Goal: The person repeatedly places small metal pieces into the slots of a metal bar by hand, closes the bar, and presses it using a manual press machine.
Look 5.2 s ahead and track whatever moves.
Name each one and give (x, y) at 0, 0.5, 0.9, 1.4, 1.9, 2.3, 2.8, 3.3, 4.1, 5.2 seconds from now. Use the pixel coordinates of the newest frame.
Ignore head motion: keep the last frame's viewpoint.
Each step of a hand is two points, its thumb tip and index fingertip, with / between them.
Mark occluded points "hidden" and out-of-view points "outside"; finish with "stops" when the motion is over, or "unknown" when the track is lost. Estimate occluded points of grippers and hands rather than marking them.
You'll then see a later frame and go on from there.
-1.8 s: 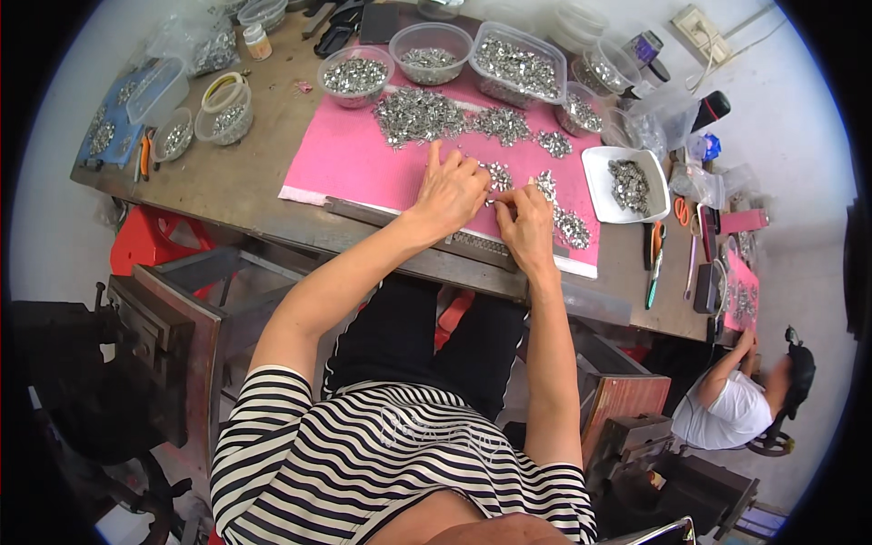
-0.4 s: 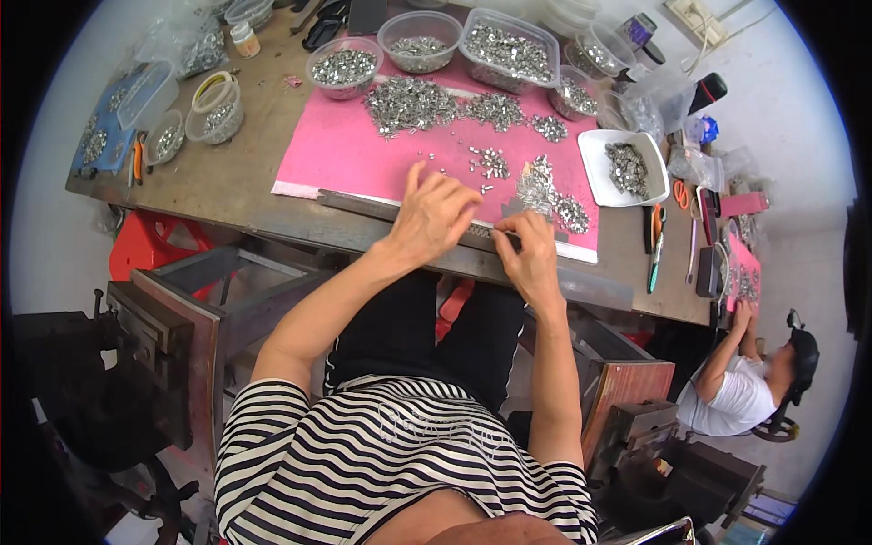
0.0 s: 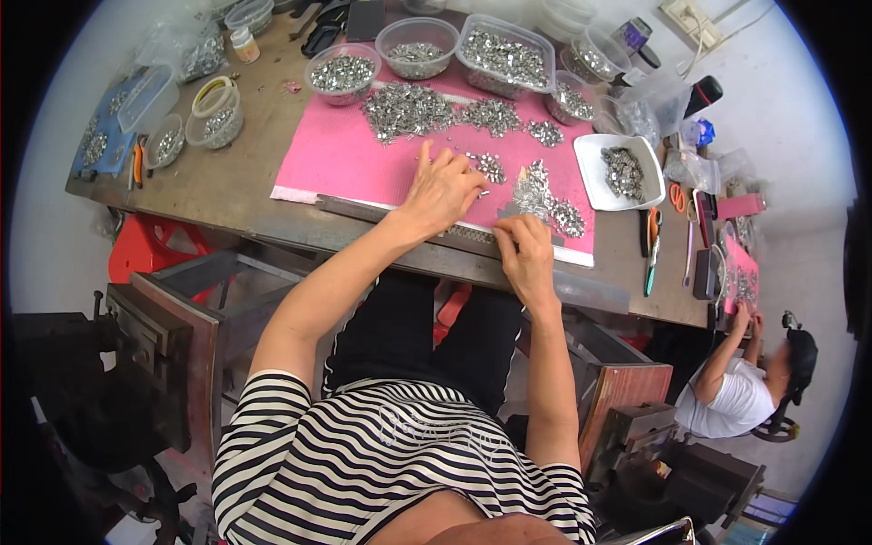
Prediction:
flat dark metal cover bar: (361, 210) (361, 210) (361, 210) (361, 210) (361, 210) (367, 213) (412, 236) (469, 240) hidden hidden
left hand: (475, 191)/(477, 185) (472, 192)/(472, 188) (485, 230)/(483, 223) (481, 235)/(481, 225) (492, 237)/(493, 226) (362, 219)/(354, 200) (414, 263)/(423, 233) (467, 247)/(476, 227) (464, 255)/(477, 239) (466, 247)/(474, 227)
right hand: (497, 231)/(498, 226) (488, 200)/(495, 193) (495, 198)/(499, 195) (505, 229)/(509, 229) (504, 238)/(507, 234) (501, 237)/(507, 233) (520, 232)/(525, 229) (520, 258)/(513, 259) (550, 149)/(553, 148) (496, 215)/(499, 210)

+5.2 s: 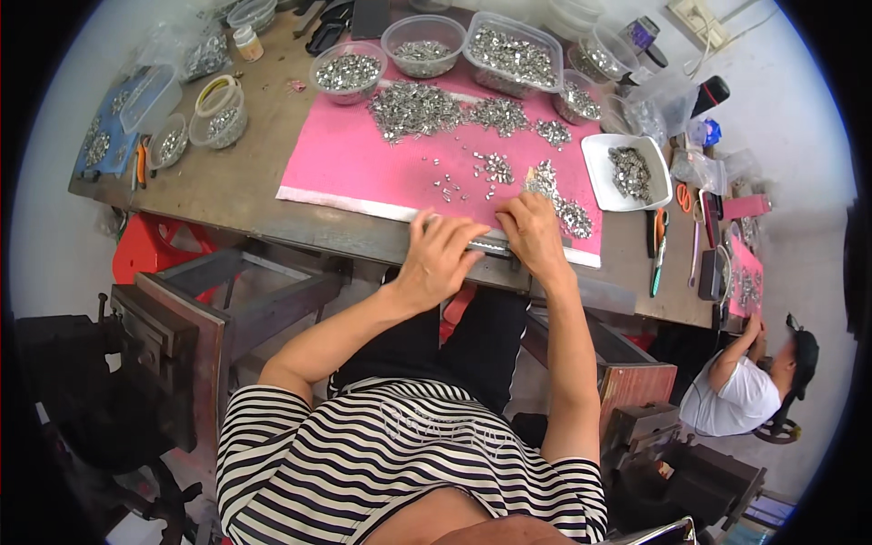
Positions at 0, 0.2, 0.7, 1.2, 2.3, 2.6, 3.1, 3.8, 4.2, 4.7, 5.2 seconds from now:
slotted metal jig bar: (480, 245) (465, 241) (465, 241) (465, 241) (455, 242) (451, 244) (451, 247) (433, 248) stops
left hand: (471, 247)/(480, 226) (447, 202)/(449, 195) (447, 196)/(445, 190) (446, 194)/(447, 189) (451, 236)/(448, 230) (448, 232)/(445, 228) (450, 234)/(446, 229) (440, 196)/(434, 188) (451, 190)/(444, 184) (459, 190)/(455, 185) (444, 198)/(442, 197)
right hand: (501, 214)/(504, 210) (510, 222)/(514, 218) (511, 247)/(514, 243) (505, 246)/(508, 241) (466, 235)/(471, 233) (465, 235)/(469, 232) (478, 231)/(478, 226) (460, 184)/(458, 178) (477, 225)/(478, 221) (470, 236)/(472, 231) (470, 239)/(470, 232)

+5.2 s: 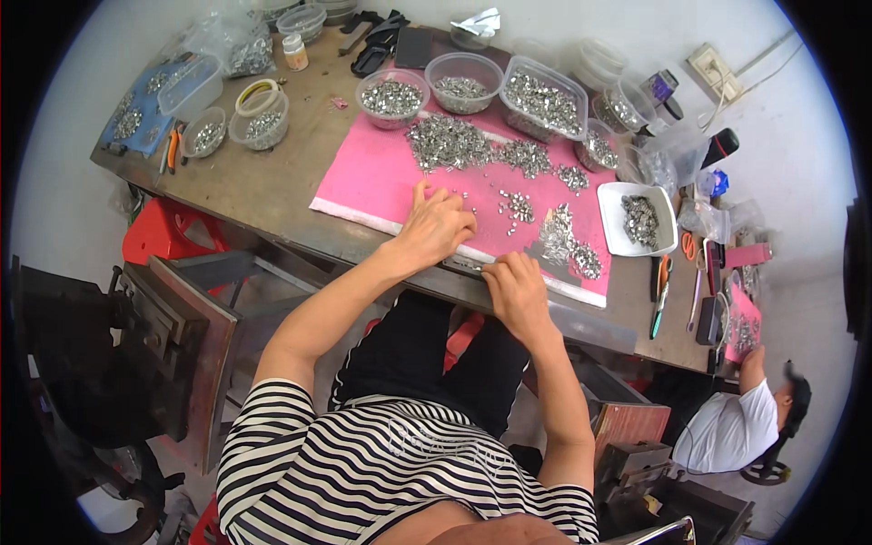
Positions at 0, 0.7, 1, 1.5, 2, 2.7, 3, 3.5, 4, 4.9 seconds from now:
slotted metal jig bar: (467, 266) (467, 266) (467, 266) (467, 266) (498, 280) (505, 279) (502, 276) (490, 271) (499, 274) (499, 274)
left hand: (468, 231)/(466, 230) (477, 252)/(477, 247) (484, 271)/(484, 265) (485, 270)/(484, 265) (484, 280)/(487, 270) (489, 278)/(487, 273) (486, 283)/(487, 272) (477, 262)/(477, 245) (451, 170)/(449, 166) (453, 172)/(451, 168)
right hand: (490, 273)/(491, 266) (505, 211)/(510, 211) (506, 272)/(509, 271) (501, 271)/(504, 270) (498, 284)/(501, 272) (485, 177)/(489, 172) (500, 197)/(506, 196) (506, 274)/(510, 272) (503, 276)/(507, 272) (503, 172)/(504, 170)

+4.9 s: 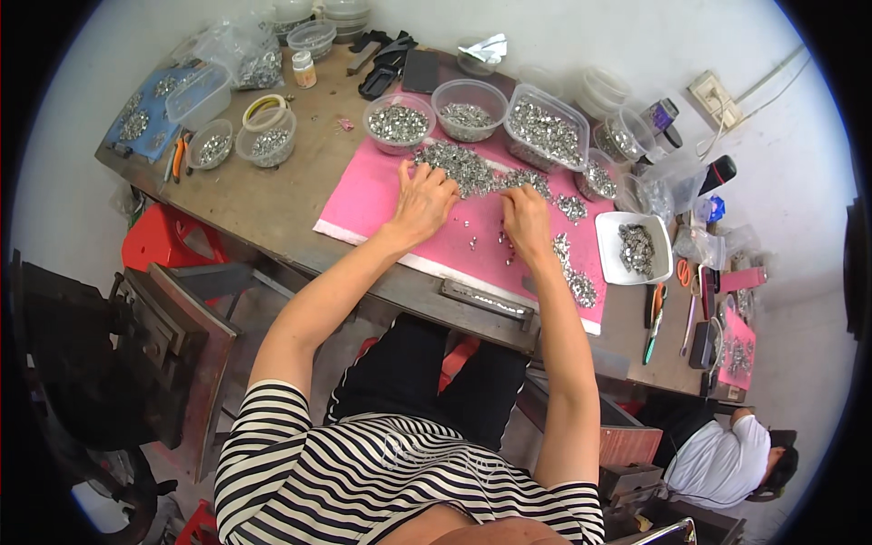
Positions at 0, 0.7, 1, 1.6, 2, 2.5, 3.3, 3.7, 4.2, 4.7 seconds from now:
left hand: (454, 198)/(452, 194) (495, 292)/(496, 287) (494, 303)/(497, 299) (481, 278)/(486, 258) (466, 207)/(473, 219) (485, 189)/(483, 185) (512, 221)/(508, 216) (491, 266)/(490, 261) (490, 272)/(490, 269) (499, 301)/(499, 295)
right hand: (503, 199)/(504, 197) (504, 247)/(509, 249) (503, 274)/(505, 269) (500, 244)/(503, 246) (478, 216)/(480, 212) (528, 210)/(528, 204) (523, 206)/(532, 212) (524, 281)/(526, 282) (512, 304)/(516, 304) (525, 303)/(527, 299)

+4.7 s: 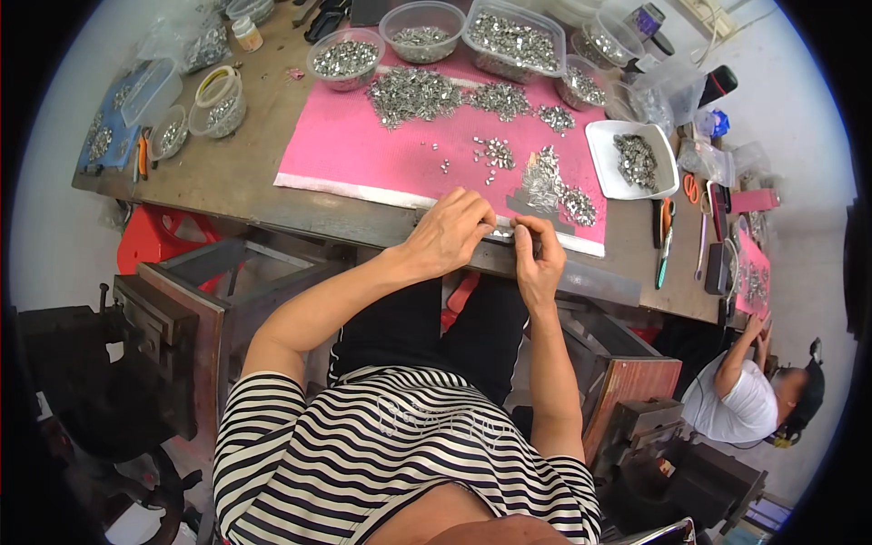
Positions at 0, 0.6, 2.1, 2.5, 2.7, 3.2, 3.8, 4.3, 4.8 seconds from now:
left hand: (484, 228)/(484, 221) (485, 235)/(484, 228) (484, 239)/(491, 218) (483, 240)/(490, 214) (483, 239)/(491, 214) (484, 241)/(492, 217) (483, 241)/(491, 217) (489, 237)/(495, 215) (527, 201)/(527, 196)
right hand: (515, 227)/(517, 222) (522, 207)/(524, 203) (509, 231)/(514, 226) (505, 234)/(510, 230) (504, 234)/(508, 232) (509, 236)/(513, 231) (509, 236)/(511, 229) (513, 252)/(511, 228) (540, 227)/(541, 210)

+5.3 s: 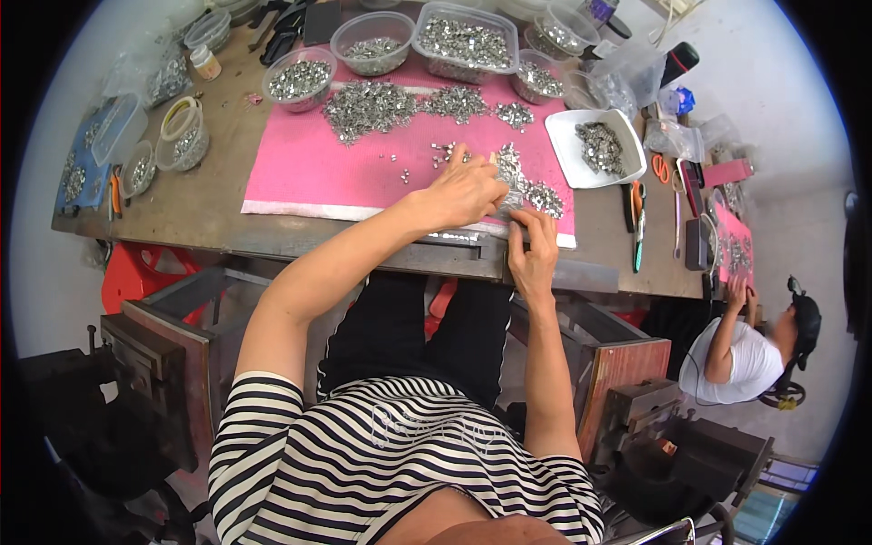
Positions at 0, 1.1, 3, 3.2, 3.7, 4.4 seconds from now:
left hand: (490, 208)/(488, 201) (467, 203)/(475, 199) (453, 249)/(475, 234) (451, 243)/(473, 226) (454, 222)/(458, 196) (512, 217)/(519, 195)
right hand: (515, 224)/(516, 212) (499, 209)/(506, 208) (493, 232)/(493, 222) (516, 221)/(516, 215) (479, 233)/(481, 222) (522, 216)/(518, 214)

